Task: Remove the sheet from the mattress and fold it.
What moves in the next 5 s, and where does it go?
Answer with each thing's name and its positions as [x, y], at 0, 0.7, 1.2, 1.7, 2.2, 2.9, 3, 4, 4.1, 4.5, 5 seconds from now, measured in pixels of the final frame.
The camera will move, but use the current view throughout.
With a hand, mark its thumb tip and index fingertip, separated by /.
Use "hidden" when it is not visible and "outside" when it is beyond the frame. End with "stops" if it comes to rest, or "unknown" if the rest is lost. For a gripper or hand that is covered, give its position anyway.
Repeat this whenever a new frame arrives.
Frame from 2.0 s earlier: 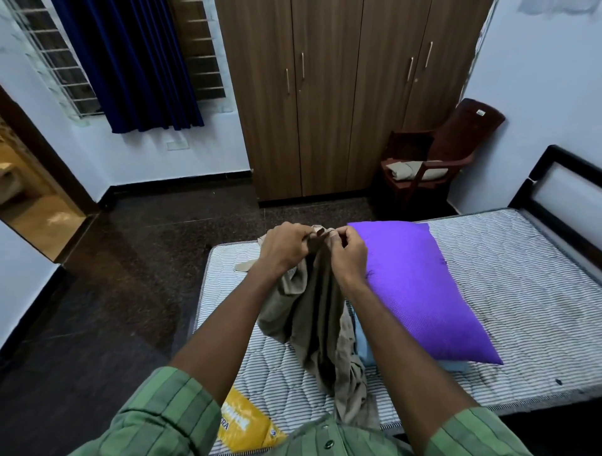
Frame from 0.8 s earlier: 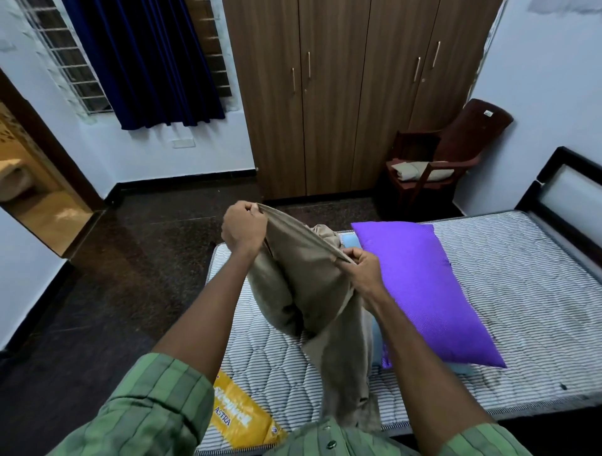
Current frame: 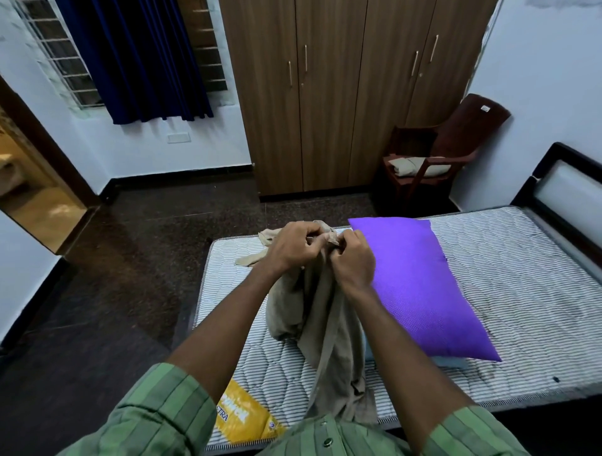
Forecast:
beige bed sheet: [318, 310] [314, 303] [318, 304] [319, 302] [319, 302] [311, 305] [310, 305] [318, 301] [317, 294] [315, 300] [308, 291]
left hand: [324, 237]/[323, 244] [281, 205]/[286, 207] [308, 256]/[303, 227] [305, 226]/[302, 230] [334, 265]/[334, 247] [313, 257]/[316, 254] [300, 247]/[308, 246] [298, 224]/[308, 218] [285, 215]/[291, 216] [322, 259]/[319, 226] [285, 219]/[295, 217]
right hand: [339, 249]/[338, 243] [325, 253]/[333, 261] [350, 264]/[337, 255] [371, 267]/[362, 258] [350, 258]/[342, 254] [337, 269]/[339, 264] [336, 270]/[338, 266] [352, 267]/[347, 267] [368, 273]/[362, 270] [348, 257]/[345, 255] [357, 269]/[350, 270]

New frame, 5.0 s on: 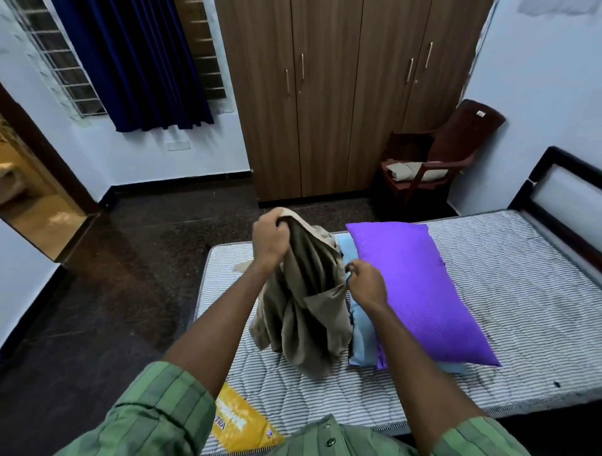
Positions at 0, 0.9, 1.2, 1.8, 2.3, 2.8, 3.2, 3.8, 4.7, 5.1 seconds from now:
beige bed sheet: [304, 296] [306, 296] [310, 302] [295, 312] [296, 315] [298, 317] [297, 320] [298, 316] [303, 326] [295, 318]
left hand: [280, 225]/[290, 223] [303, 225]/[309, 220] [295, 233]/[294, 236] [255, 235]/[265, 256] [253, 233]/[266, 252] [263, 231]/[276, 248] [263, 238]/[276, 252] [285, 260]/[286, 267] [303, 284]/[303, 283] [268, 267]/[273, 270]
right hand: [353, 274]/[346, 275] [353, 269]/[352, 265] [350, 284]/[353, 291] [309, 274]/[296, 260] [283, 274]/[283, 271] [282, 273]/[275, 279] [287, 273]/[281, 273] [312, 260]/[307, 266] [311, 267]/[305, 270] [286, 270]/[288, 268]

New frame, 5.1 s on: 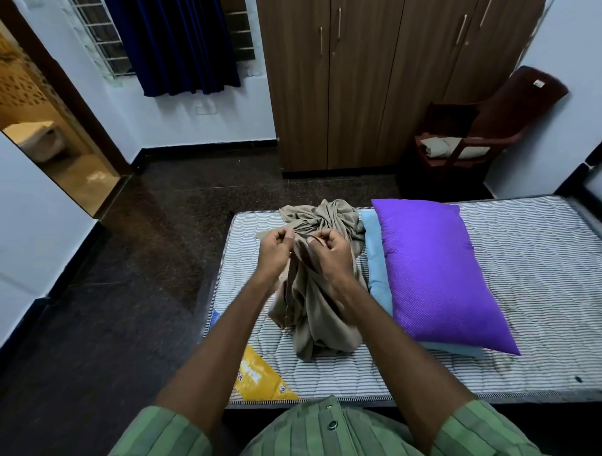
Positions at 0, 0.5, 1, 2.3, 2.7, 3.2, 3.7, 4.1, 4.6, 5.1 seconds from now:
beige bed sheet: [315, 287] [307, 283] [286, 270] [284, 276] [290, 275] [292, 279] [297, 289] [301, 276] [298, 280] [300, 275]
left hand: [292, 236]/[296, 239] [270, 209]/[281, 211] [167, 135]/[171, 125] [249, 188]/[258, 187] [242, 206]/[252, 205] [231, 221]/[233, 222] [239, 266]/[242, 272] [242, 328]/[244, 312] [240, 394]/[238, 387] [229, 349]/[243, 342]
right hand: [310, 240]/[312, 238] [274, 236]/[268, 234] [283, 267]/[282, 272] [278, 222]/[267, 224] [303, 206]/[303, 211] [308, 216]/[293, 218] [281, 267]/[282, 269] [254, 331]/[254, 334] [270, 366]/[262, 368] [274, 328]/[272, 331]

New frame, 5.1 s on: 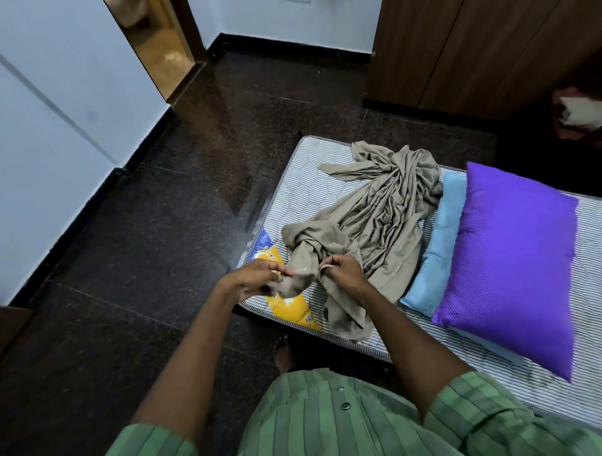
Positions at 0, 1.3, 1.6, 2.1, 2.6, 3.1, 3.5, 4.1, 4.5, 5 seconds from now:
beige bed sheet: [367, 230] [374, 227] [375, 230] [380, 231] [375, 224] [361, 203] [356, 210] [369, 215] [359, 230] [358, 230]
left hand: [278, 279]/[293, 277] [279, 210]/[277, 206] [281, 194]/[280, 212] [307, 206]/[290, 221] [279, 250]/[275, 236] [266, 236]/[267, 224] [248, 217]/[243, 219] [267, 199]/[280, 194] [295, 180]/[305, 174] [316, 174]/[325, 167]
right hand: [324, 273]/[321, 274] [348, 214]/[344, 219] [338, 223]/[334, 210] [306, 240]/[309, 242] [326, 244]/[325, 236] [307, 227]/[314, 209] [331, 258]/[328, 262] [320, 233]/[314, 226] [317, 203]/[316, 197] [325, 189]/[330, 197]

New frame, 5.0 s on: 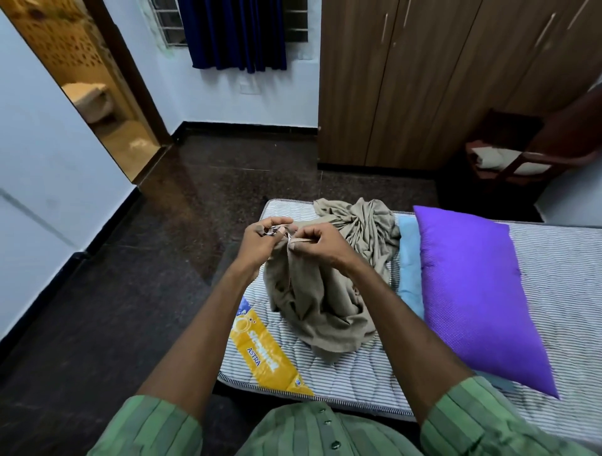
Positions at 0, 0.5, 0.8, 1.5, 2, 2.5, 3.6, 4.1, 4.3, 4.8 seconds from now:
left hand: [284, 232]/[292, 225] [306, 246]/[289, 254] [299, 236]/[288, 249] [289, 219]/[294, 232] [300, 240]/[304, 220] [290, 226]/[295, 220] [279, 232]/[293, 225] [296, 233]/[291, 232] [296, 231]/[293, 229] [303, 229]/[297, 219]
right hand: [294, 244]/[299, 250] [336, 194]/[326, 202] [332, 224]/[335, 203] [323, 215]/[319, 218] [310, 249]/[310, 238] [306, 245]/[320, 232] [310, 237]/[303, 231] [321, 233]/[310, 221] [308, 232]/[303, 228] [296, 232]/[299, 232]

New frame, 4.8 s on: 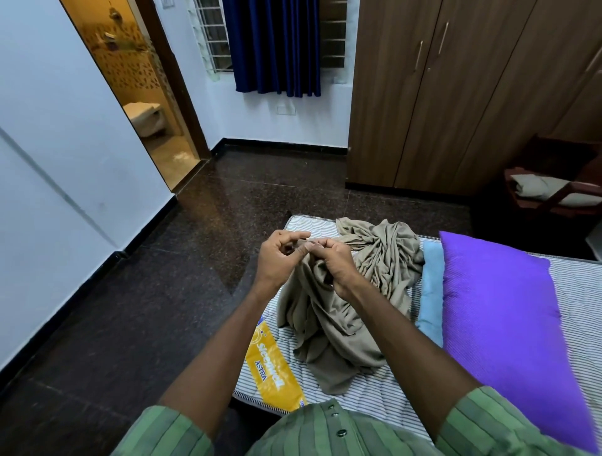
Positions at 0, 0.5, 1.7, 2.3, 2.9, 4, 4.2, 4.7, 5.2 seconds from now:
beige bed sheet: [339, 303] [335, 299] [335, 354] outside hidden hidden hidden hidden hidden
left hand: [311, 245]/[307, 235] [295, 241]/[299, 239] [429, 254]/[435, 246] unknown
right hand: [304, 247]/[308, 247] [300, 248]/[295, 244] [454, 247]/[438, 261] unknown

